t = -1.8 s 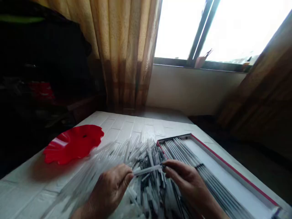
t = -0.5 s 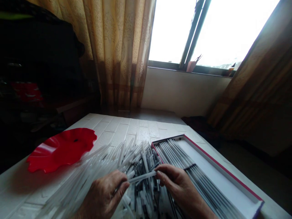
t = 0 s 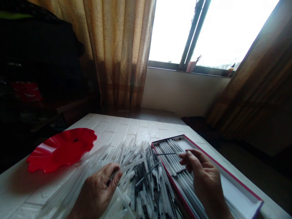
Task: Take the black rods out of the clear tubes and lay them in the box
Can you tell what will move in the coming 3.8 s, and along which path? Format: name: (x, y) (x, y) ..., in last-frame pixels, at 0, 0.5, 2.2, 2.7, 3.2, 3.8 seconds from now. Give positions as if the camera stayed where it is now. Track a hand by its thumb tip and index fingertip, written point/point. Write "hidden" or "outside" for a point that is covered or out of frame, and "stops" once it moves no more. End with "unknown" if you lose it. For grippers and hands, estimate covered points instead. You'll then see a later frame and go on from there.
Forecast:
clear plastic tube: (128, 167) (123, 162) hidden (141, 206) (126, 166) hidden
left hand: (121, 174)/(120, 172) (116, 170)/(120, 166) unknown
right hand: (187, 151)/(185, 152) (164, 170)/(161, 174) unknown

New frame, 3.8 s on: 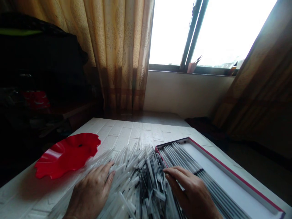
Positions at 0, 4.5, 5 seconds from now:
left hand: (110, 170)/(113, 163) (134, 202)/(131, 205) (136, 203)/(133, 202)
right hand: (169, 175)/(162, 174) (160, 192)/(156, 194) (161, 189)/(156, 191)

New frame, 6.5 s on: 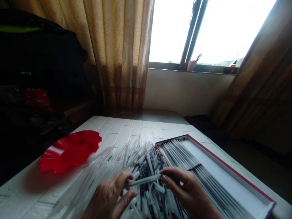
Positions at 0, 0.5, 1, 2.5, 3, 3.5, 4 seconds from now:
clear plastic tube: (141, 181) (142, 181) (143, 181) (142, 181) (142, 183) (135, 173) (125, 167)
thin black rod: (146, 180) (147, 180) (147, 179) (147, 180) (147, 182) (169, 160) (166, 157)
left hand: (133, 190)/(133, 183) (132, 187)/(133, 184) (132, 186)/(133, 188) (132, 186)/(133, 189) (132, 187)/(133, 190) (128, 180)/(128, 176) (121, 174)/(126, 165)
right hand: (163, 176)/(158, 177) (163, 177)/(158, 177) (162, 177)/(158, 177) (166, 171)/(160, 170) (161, 179)/(157, 184) (188, 155)/(186, 155) (180, 161)/(178, 161)

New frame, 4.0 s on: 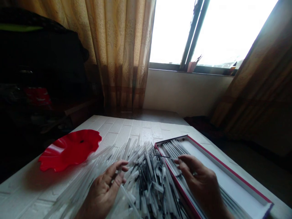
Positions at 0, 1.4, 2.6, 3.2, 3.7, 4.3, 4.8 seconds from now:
clear plastic tube: (125, 167) (141, 193) (127, 168) hidden hidden hidden hidden
left hand: (121, 173)/(125, 165) (137, 193)/(138, 185) (123, 176)/(125, 168) (126, 188)/(130, 176) (130, 189)/(129, 185) (131, 189)/(128, 189) (130, 188)/(128, 188)
right hand: (179, 161)/(177, 161) (150, 198)/(150, 202) (157, 184)/(150, 181) (162, 174)/(157, 169) (193, 156)/(189, 151) (181, 164)/(179, 165) (175, 164)/(178, 164)

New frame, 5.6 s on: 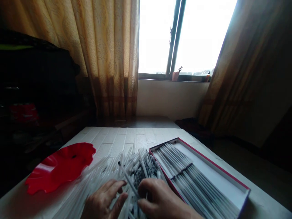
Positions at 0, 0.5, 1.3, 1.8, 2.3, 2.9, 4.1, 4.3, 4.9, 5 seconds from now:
clear plastic tube: (129, 181) (130, 183) (132, 188) (132, 189) (133, 186) (132, 187) (134, 182) (133, 183) (132, 181) (132, 180)
thin black rod: (129, 181) (131, 183) (136, 186) (135, 187) (136, 184) (135, 185) (137, 181) (137, 181) stops
right hand: (144, 201)/(139, 200) (138, 196)/(134, 190) (147, 176)/(143, 178) (146, 179)/(144, 180) (149, 174)/(147, 179) (148, 175)/(147, 177) (150, 170)/(148, 172) stops

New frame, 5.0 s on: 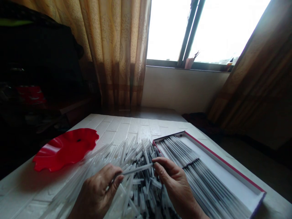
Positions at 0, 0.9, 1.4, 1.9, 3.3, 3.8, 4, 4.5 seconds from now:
clear plastic tube: (134, 170) (130, 166) (134, 170) (127, 165) (117, 169) (125, 178) (134, 184) (135, 197)
thin black rod: (138, 169) (135, 164) (138, 168) (161, 153) hidden hidden hidden hidden
left hand: (121, 178)/(122, 176) (118, 173)/(119, 177) (121, 176)/(121, 181) (116, 172)/(117, 167) (121, 179)/(125, 170) (126, 190)/(131, 177) (127, 192)/(132, 181) (134, 200)/(132, 196)
right hand: (154, 163)/(151, 163) (150, 167)/(148, 164) (152, 164)/(148, 163) (179, 149)/(178, 150) (149, 184)/(144, 189) (140, 193)/(140, 202) (144, 193)/(148, 205) (143, 198)/outside

